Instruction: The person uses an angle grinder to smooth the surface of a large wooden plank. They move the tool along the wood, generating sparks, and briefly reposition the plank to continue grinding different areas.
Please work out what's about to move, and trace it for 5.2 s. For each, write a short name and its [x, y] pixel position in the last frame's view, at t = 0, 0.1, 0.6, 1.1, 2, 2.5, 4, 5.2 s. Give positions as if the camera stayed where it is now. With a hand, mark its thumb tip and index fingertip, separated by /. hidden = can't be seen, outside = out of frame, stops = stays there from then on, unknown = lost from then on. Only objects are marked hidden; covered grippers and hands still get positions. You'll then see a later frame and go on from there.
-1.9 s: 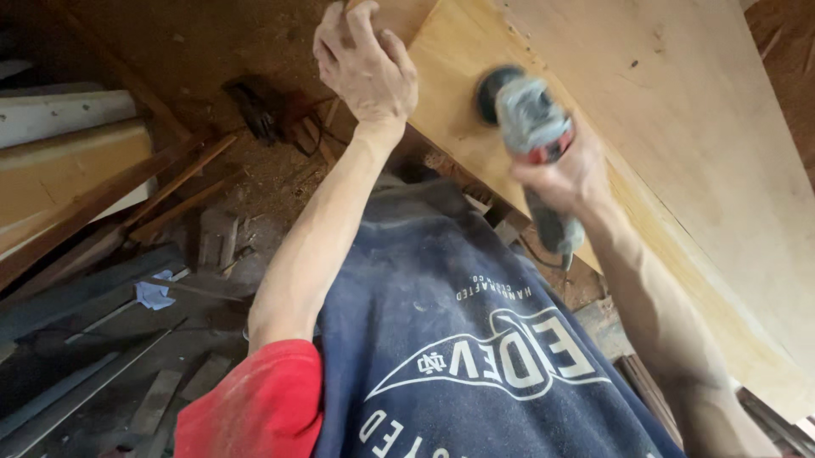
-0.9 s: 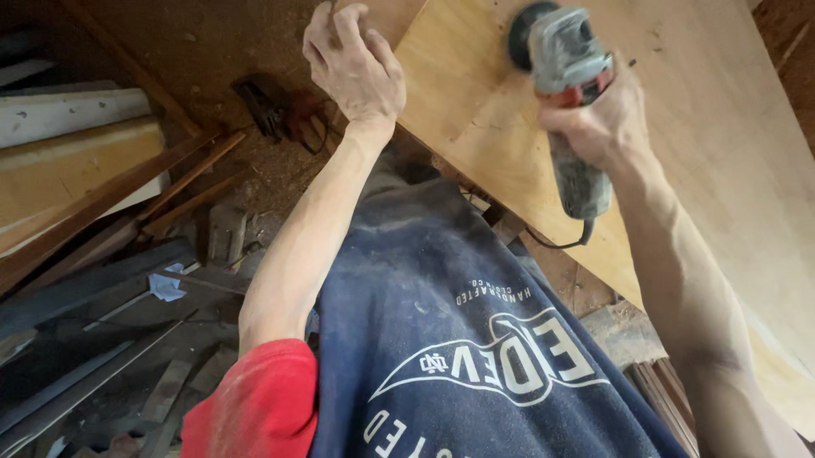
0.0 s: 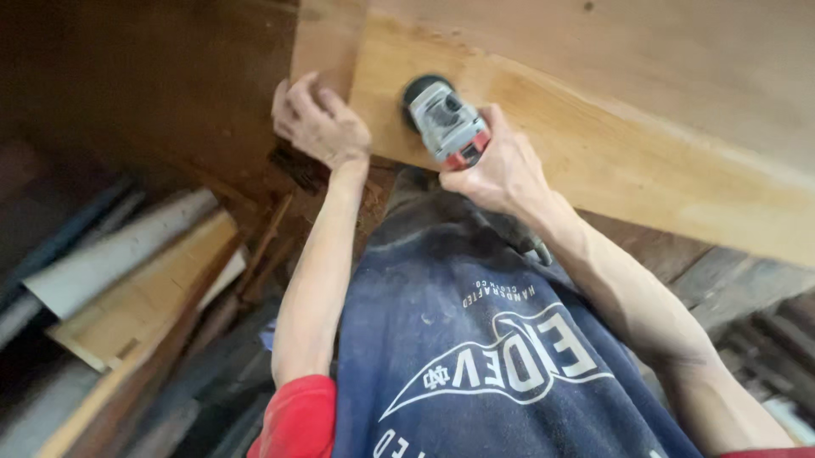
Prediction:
grey and red angle grinder: [463, 150] [470, 149] [559, 160] [454, 199] [458, 69] [473, 194] [487, 163] [461, 187]
right hand: [450, 174]/[478, 118] [458, 175]/[490, 119] [529, 179]/[571, 139] [447, 221]/[465, 160] [437, 91]/[465, 37] [457, 223]/[474, 164] [473, 194]/[495, 136] [458, 216]/[468, 153]

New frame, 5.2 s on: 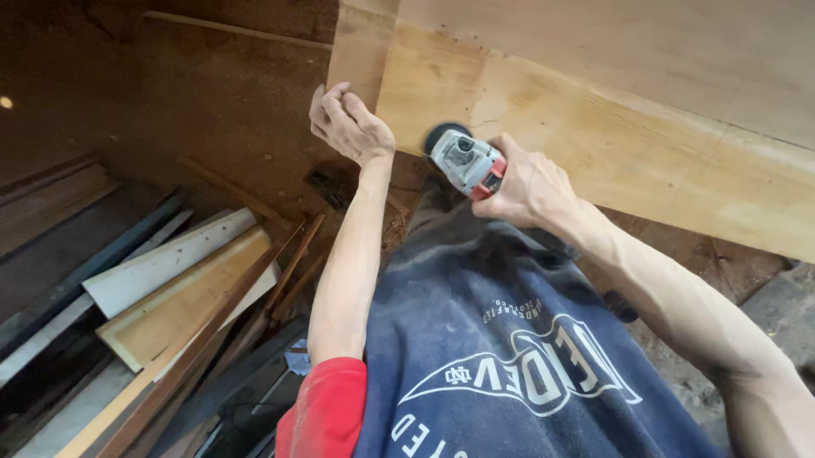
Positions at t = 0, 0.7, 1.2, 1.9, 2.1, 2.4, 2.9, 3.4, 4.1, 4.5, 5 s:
grey and red angle grinder: [484, 178] [520, 125] [501, 165] [496, 51] [484, 36] [464, 117] [529, 89] [523, 126] [515, 183] [768, 289] outside
left hand: [348, 95]/[346, 88] [347, 93]/[343, 85] [351, 92]/[339, 83] [354, 91]/[346, 85] [349, 95]/[344, 86] [343, 99]/[342, 86] [343, 96]/[341, 86] [342, 95]/[339, 87] [330, 86]/[321, 85] [631, 263]/[637, 241] outside
right hand: [482, 205]/[491, 147] [503, 153]/[529, 96] [487, 197]/[501, 144] [475, 74]/[485, 35] [453, 73]/[462, 37] [449, 154]/[462, 89] [512, 122]/[546, 73] [504, 165]/[533, 119] [509, 213]/[530, 165] outside/[771, 250] outside

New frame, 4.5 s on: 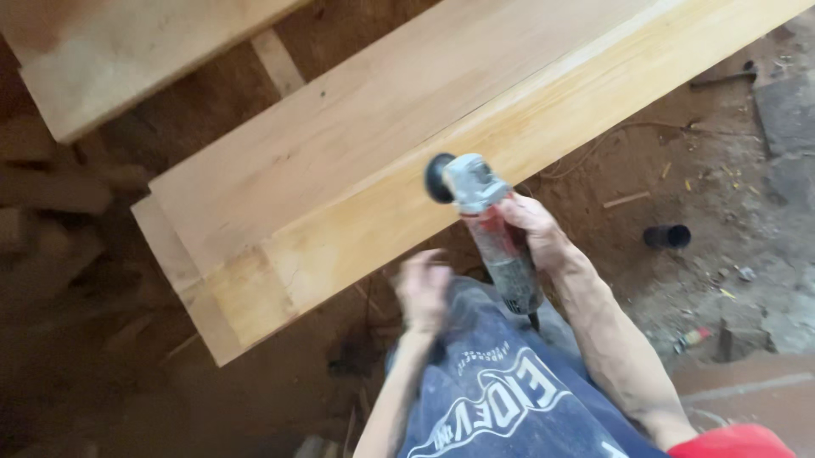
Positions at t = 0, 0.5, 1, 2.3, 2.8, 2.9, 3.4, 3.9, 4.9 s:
grey and red angle grinder: [490, 223] [794, 179] outside outside outside outside outside outside outside
left hand: [444, 272]/[437, 254] [806, 251]/[768, 212] outside outside outside outside outside outside outside
right hand: [503, 203]/[475, 197] outside/[792, 147] outside outside outside outside outside outside outside

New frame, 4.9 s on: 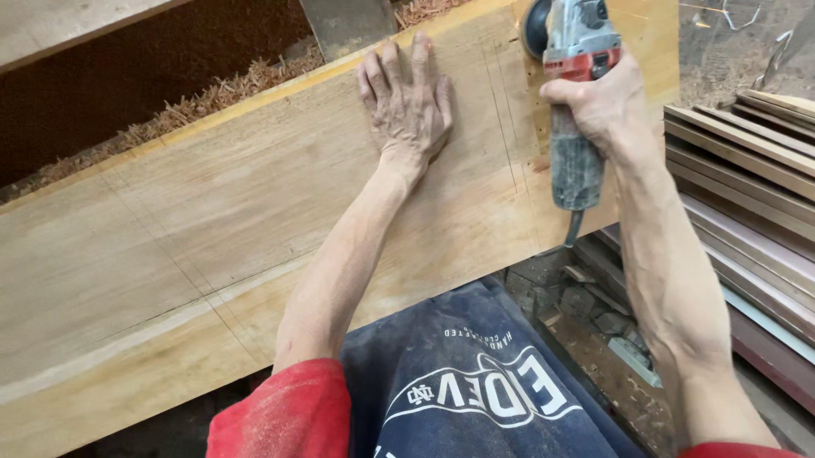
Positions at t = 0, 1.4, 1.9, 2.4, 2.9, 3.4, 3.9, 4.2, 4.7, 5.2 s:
grey and red angle grinder: [579, 79] [584, 144] [572, 208] [631, 178] [592, 199] [570, 83] [586, 71] [647, 148] [565, 212] [628, 199]
right hand: [540, 100]/[562, 71] [547, 161]/[559, 140] [551, 209]/[585, 184] [605, 179]/[633, 151] [569, 201]/[602, 177] [539, 92]/[579, 54] [556, 81]/[587, 44] [614, 148]/[636, 120] [553, 208]/[590, 177] [611, 192]/[614, 173]

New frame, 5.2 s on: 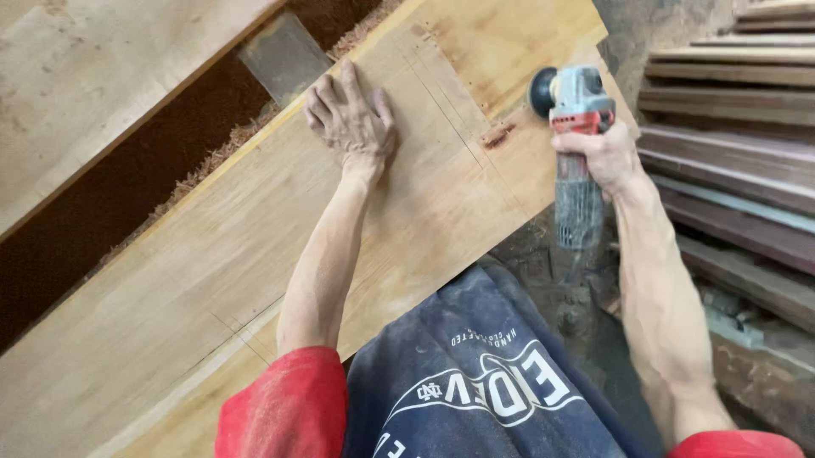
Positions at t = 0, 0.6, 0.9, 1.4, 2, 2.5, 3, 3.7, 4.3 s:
grey and red angle grinder: [579, 137] [584, 188] [541, 171] [582, 211] [555, 265] [551, 286] [533, 263] [528, 185] [617, 177]
large two-tone wooden plank: [248, 267] [248, 267] [248, 267] [248, 267] [286, 209] [258, 212] [257, 163] [185, 23] [202, 171]
left hand: [379, 90]/[346, 60] [423, 249]/[403, 222] [342, 249]/[337, 218] [346, 203]/[356, 175] [328, 209]/[340, 199] [234, 200]/[235, 194] [200, 130]/[196, 143] [42, 83]/[26, 80] [199, 108]/[144, 95]
right hand: [558, 136]/[561, 119] [610, 190]/[580, 166] [563, 170]/[539, 154] [602, 185]/[583, 177] [552, 295]/[550, 248] [553, 315]/[548, 265] [534, 298]/[541, 241] [507, 193]/[560, 184] [586, 201]/[628, 188]

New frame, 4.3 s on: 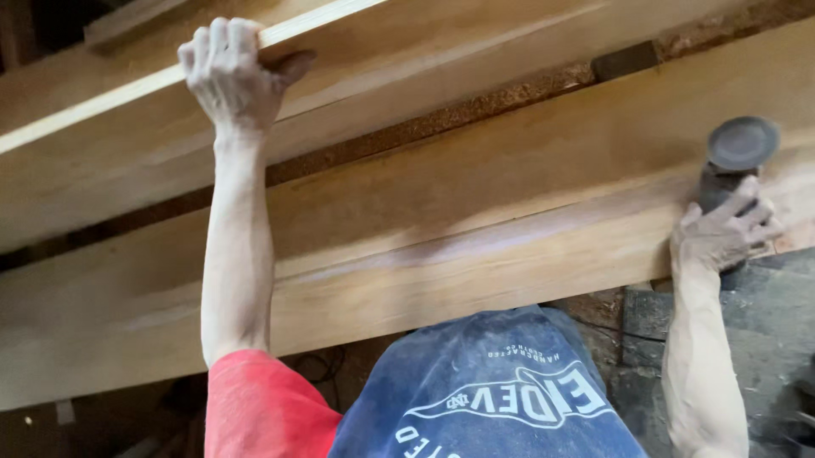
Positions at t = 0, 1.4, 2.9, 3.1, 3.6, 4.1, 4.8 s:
grey and red angle grinder: [728, 188] [580, 170] stops
large two-tone wooden plank: [331, 83] [379, 152] outside hidden hidden outside [136, 156]
left hand: [306, 63]/[251, 47] [319, 151]/[269, 164] [99, 175]/outside outside outside outside outside
right hand: [692, 218]/[751, 195] [536, 76]/[595, 69] [310, 32]/[367, 48] outside outside outside [152, 91]/[195, 73]

